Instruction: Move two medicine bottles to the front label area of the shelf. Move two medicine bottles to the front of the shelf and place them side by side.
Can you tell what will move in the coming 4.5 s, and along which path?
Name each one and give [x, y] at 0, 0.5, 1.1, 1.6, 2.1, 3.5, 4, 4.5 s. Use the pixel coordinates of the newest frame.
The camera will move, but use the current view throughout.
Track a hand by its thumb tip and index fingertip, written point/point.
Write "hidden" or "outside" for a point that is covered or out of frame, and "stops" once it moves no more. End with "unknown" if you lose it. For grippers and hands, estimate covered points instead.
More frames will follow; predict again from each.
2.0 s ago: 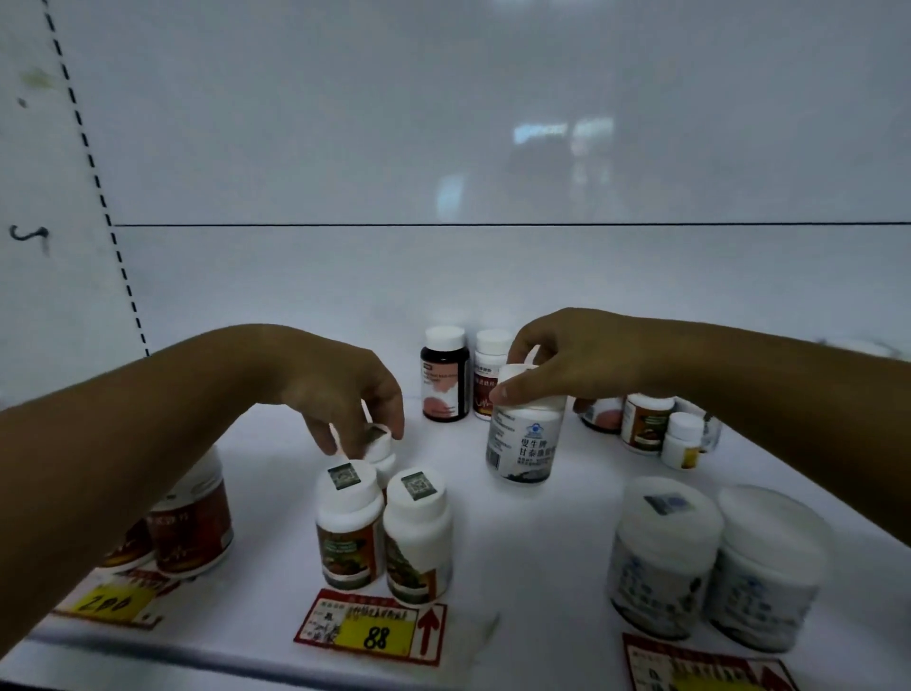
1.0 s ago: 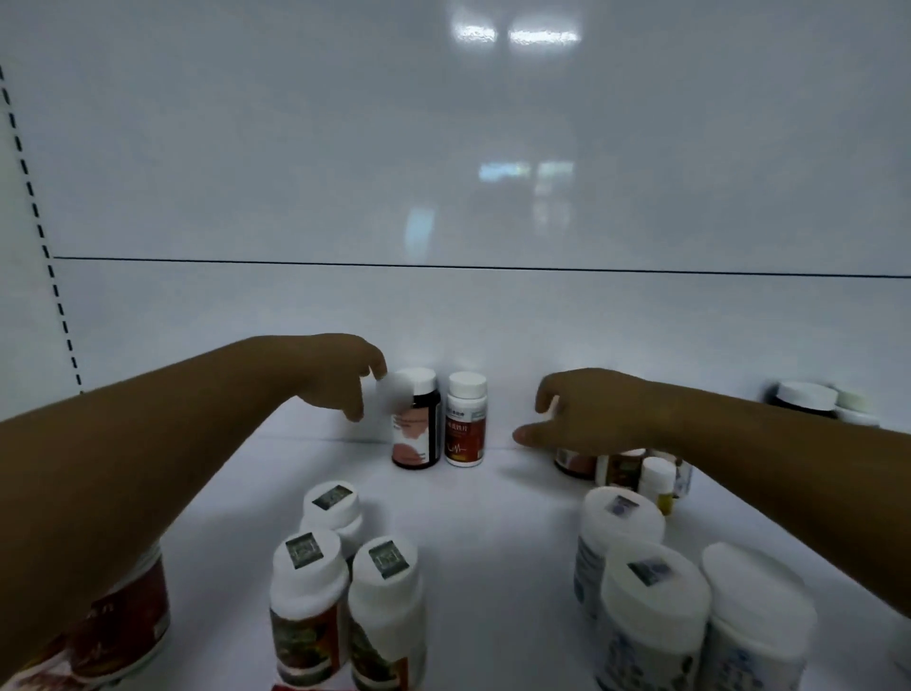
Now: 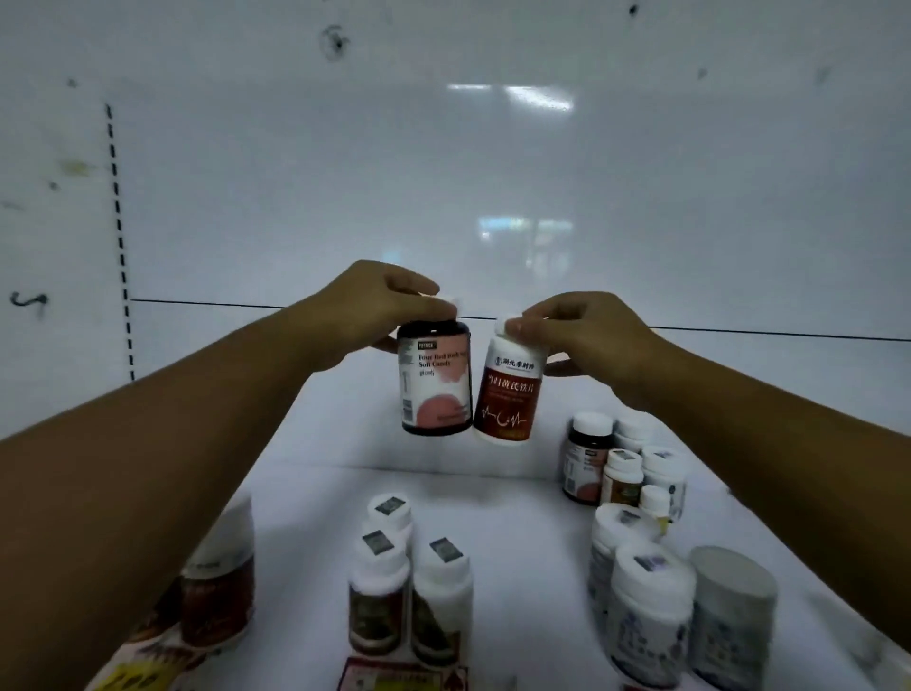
dark bottle with pink label: [434, 369] [293, 609] outside [67, 377] [54, 382] hidden hidden hidden
white bottle with red label: [510, 383] [429, 594] [144, 422] [224, 414] [197, 476] hidden [208, 479] hidden
left hand: [451, 308]/[443, 290] [327, 448]/[325, 412] [68, 318]/[74, 288] [93, 317]/[100, 292] [76, 338]/[95, 330] unknown
right hand: [506, 326]/[517, 329] [404, 470]/[413, 452] [117, 326]/[170, 334] [209, 374]/[237, 368] [191, 474]/[197, 461] unknown

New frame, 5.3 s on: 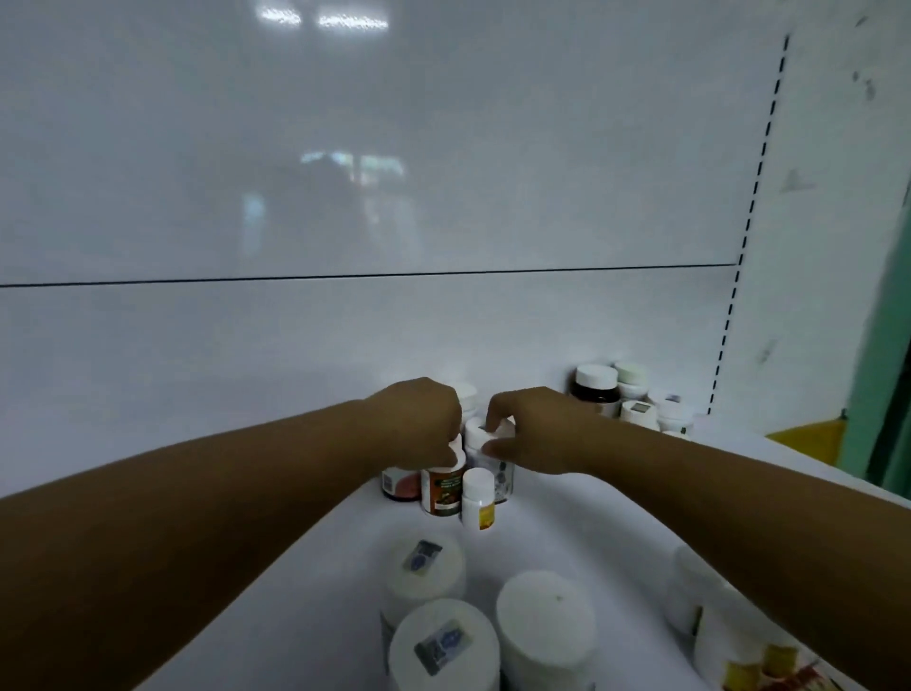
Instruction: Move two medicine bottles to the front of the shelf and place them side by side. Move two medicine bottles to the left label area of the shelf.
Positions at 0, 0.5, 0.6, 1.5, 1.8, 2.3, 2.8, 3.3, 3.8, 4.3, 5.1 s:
white bottle with orange-green label: [443, 480] [456, 479] [451, 477] [368, 434] [317, 477] [145, 683] [118, 690] stops
wide white jar with grey-blue label: [491, 459] [549, 413] [552, 401] [502, 533] [508, 550] stops
dark bottle with pink label: [401, 482] [401, 482] [401, 482] [401, 482] [401, 482] [401, 482] [401, 482] [408, 450] [371, 338] hidden hidden
white bottle with red label: [464, 403] [464, 403] [464, 403] [464, 403] [464, 403] [464, 403] [464, 403] [456, 432] [459, 320] hidden hidden
left hand: [460, 451]/[451, 435] [452, 453]/[454, 437] [450, 448]/[447, 423] [345, 378]/[364, 362] [292, 429]/[317, 397] [159, 626]/[189, 587] [312, 496]/[313, 438] [435, 415]/[407, 396] [381, 234]/[351, 225] unknown
right hand: [480, 443]/[484, 425] [534, 386]/[540, 356] [546, 370]/[544, 360] [512, 531]/[494, 503] [507, 560]/[499, 536] [411, 434]/[409, 439] [486, 382]/[485, 388] [448, 414]/[449, 387] [426, 243]/[428, 255] unknown

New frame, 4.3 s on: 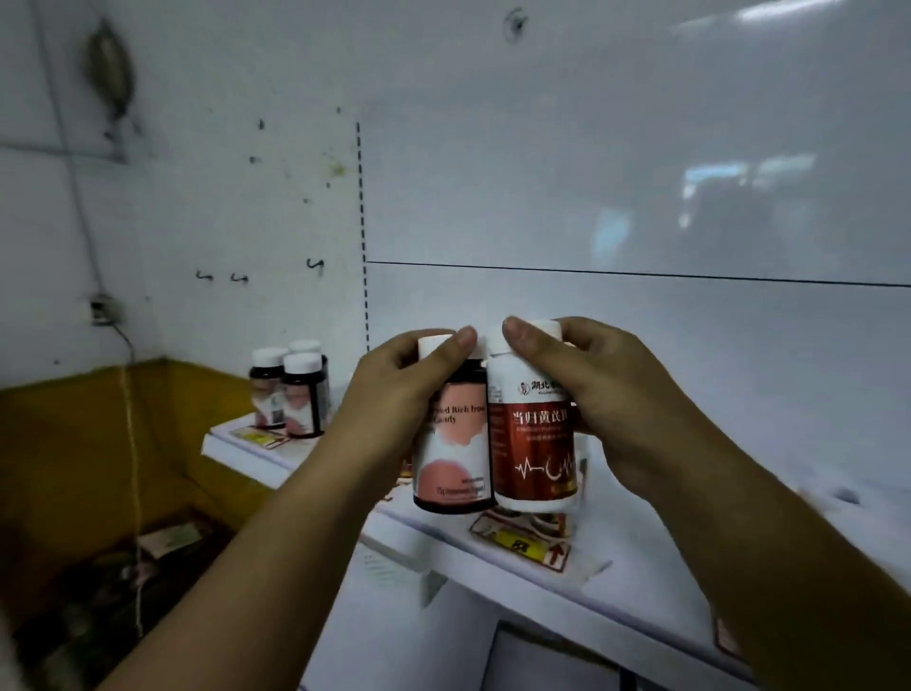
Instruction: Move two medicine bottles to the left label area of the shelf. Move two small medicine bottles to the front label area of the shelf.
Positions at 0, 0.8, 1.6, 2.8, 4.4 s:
dark bottle with pink label: [453, 427] [228, 451] [322, 301] [293, 329] hidden
white bottle with red label: [531, 417] [287, 455] [429, 360] [376, 362] hidden
left hand: [476, 340]/[477, 344] [281, 405]/[307, 392] [359, 268]/[373, 262] [322, 299]/[343, 309] [713, 402]/[741, 392]
right hand: [514, 326]/[500, 338] [291, 403]/[313, 395] [440, 338]/[459, 339] [331, 335]/[345, 327] [888, 403]/[876, 388]

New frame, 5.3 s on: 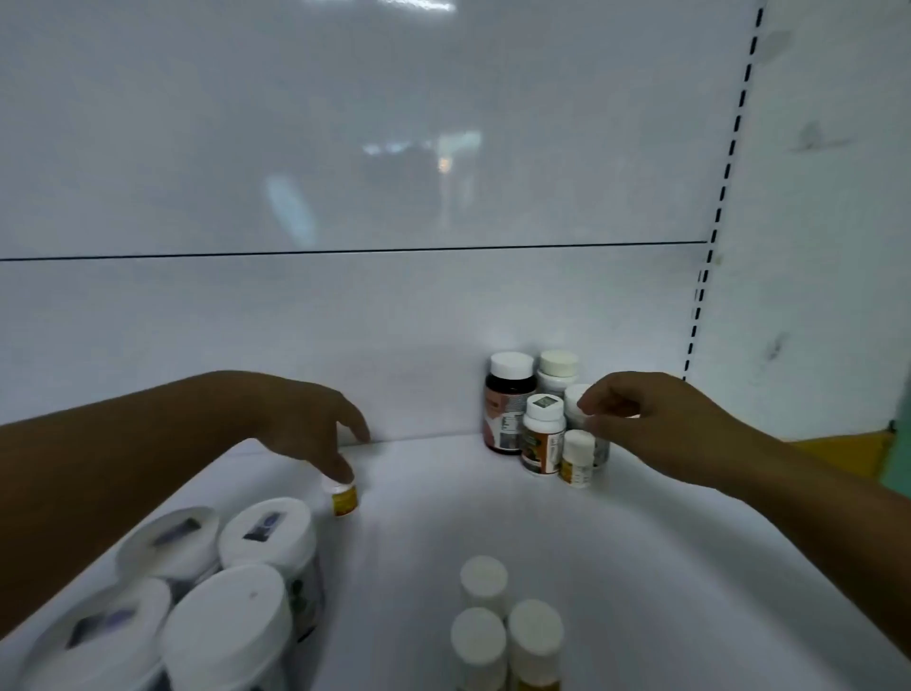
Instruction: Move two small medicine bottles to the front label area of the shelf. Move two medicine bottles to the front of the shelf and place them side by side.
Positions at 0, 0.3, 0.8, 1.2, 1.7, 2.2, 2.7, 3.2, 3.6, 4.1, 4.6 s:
small white bottle with yellow label: [340, 492] [348, 481] [464, 482] [485, 527] [470, 541] stops
small white bottle with yellow label: [576, 457] [576, 458] [550, 495] [540, 572] [534, 596] [533, 588] stops
white bottle with orange-green label: [542, 435] [542, 435] [542, 435] [542, 435] [542, 435] [544, 435] [528, 441] [416, 433] [110, 417] outside outside
wide white jar with grey-blue label: [587, 415] [587, 415] [587, 415] [587, 415] [587, 415] [589, 426] [575, 432] [500, 424] [201, 391] [38, 432] [94, 468]
left hand: [354, 479]/[367, 443] [366, 468]/[364, 457] [473, 443]/[480, 437] [511, 482]/[502, 479] [499, 540]/[488, 529] [549, 442]/[549, 410] [542, 418]/[553, 391] [431, 388]/[440, 377] [64, 365]/[117, 337] outside outside
right hand: [581, 417]/[579, 415] [566, 441]/[576, 431] [580, 484]/[553, 456] [536, 565]/[534, 528] [527, 567]/[537, 565] [605, 404]/[618, 385] [571, 442]/[597, 405] [507, 432]/[493, 361] [179, 396]/[138, 319] outside [58, 499]/[37, 420]

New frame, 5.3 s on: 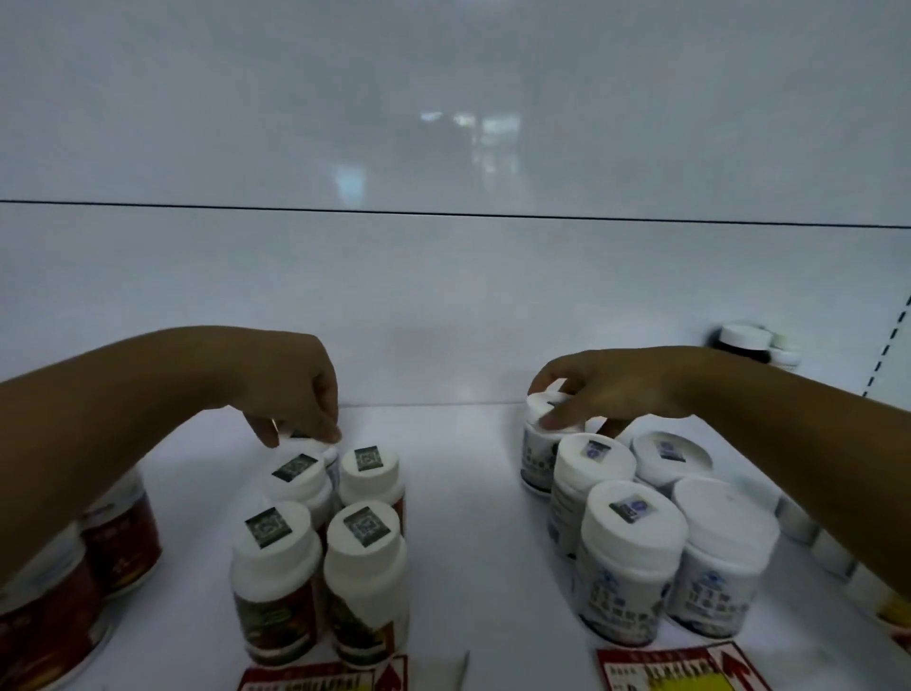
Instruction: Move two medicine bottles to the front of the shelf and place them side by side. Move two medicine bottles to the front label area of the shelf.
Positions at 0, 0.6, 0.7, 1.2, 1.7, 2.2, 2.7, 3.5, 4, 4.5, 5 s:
dark bottle with pink label: [742, 345] [742, 345] [742, 345] [742, 345] [736, 376] [720, 380] [724, 379] [763, 294] [160, 251] outside outside
white bottle with red label: [783, 353] [783, 353] [783, 353] [783, 353] [773, 369] [757, 375] [767, 381] [836, 278] [356, 261] outside [51, 362]
left hand: [336, 440]/[323, 437] [361, 413]/[353, 403] [385, 388]/[381, 363] [684, 353]/[670, 321] [747, 356]/[738, 322] [752, 353]/[720, 330] [757, 356]/[725, 335] [870, 190]/[750, 244] outside/[181, 113] outside outside
right hand: [539, 426]/[528, 409] [533, 422]/[519, 412] [536, 395]/[526, 379] [809, 325]/[802, 318] [765, 397]/[771, 364] [755, 400]/[769, 375] [762, 416]/[759, 388] [861, 270]/[805, 240] [291, 134]/[316, 91] outside [19, 324]/[32, 308]

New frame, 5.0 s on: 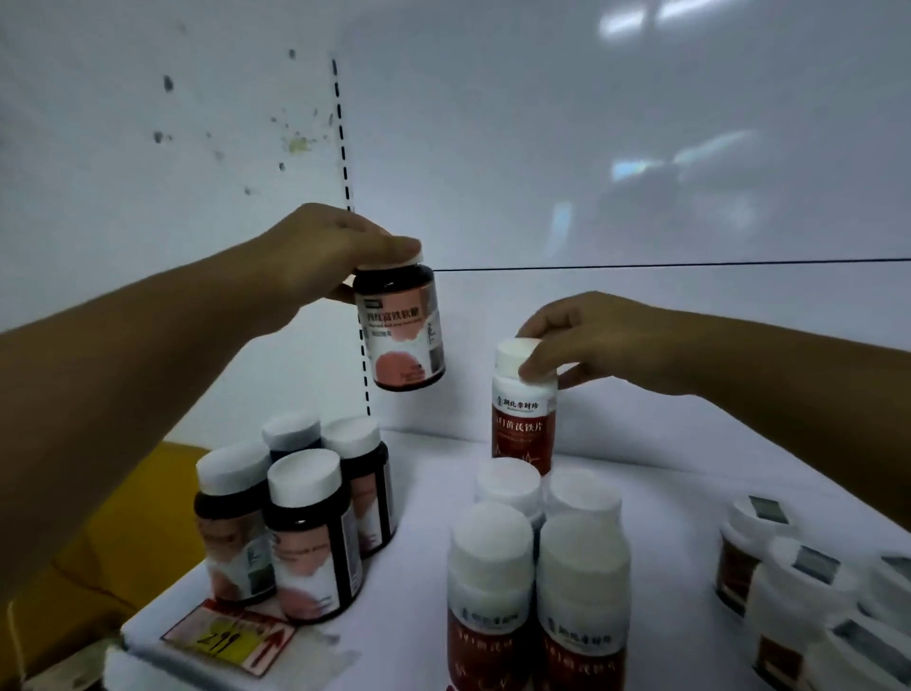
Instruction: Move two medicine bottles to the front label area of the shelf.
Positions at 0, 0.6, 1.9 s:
dark bottle with pink label: [399, 321] [361, 347] [344, 415]
white bottle with red label: [524, 406] [515, 454] [494, 485]
left hand: [415, 244]/[409, 258] [376, 298]/[371, 300] [351, 359]/[367, 372]
right hand: [523, 374]/[513, 359] [524, 452]/[512, 442] [523, 450]/[507, 445]

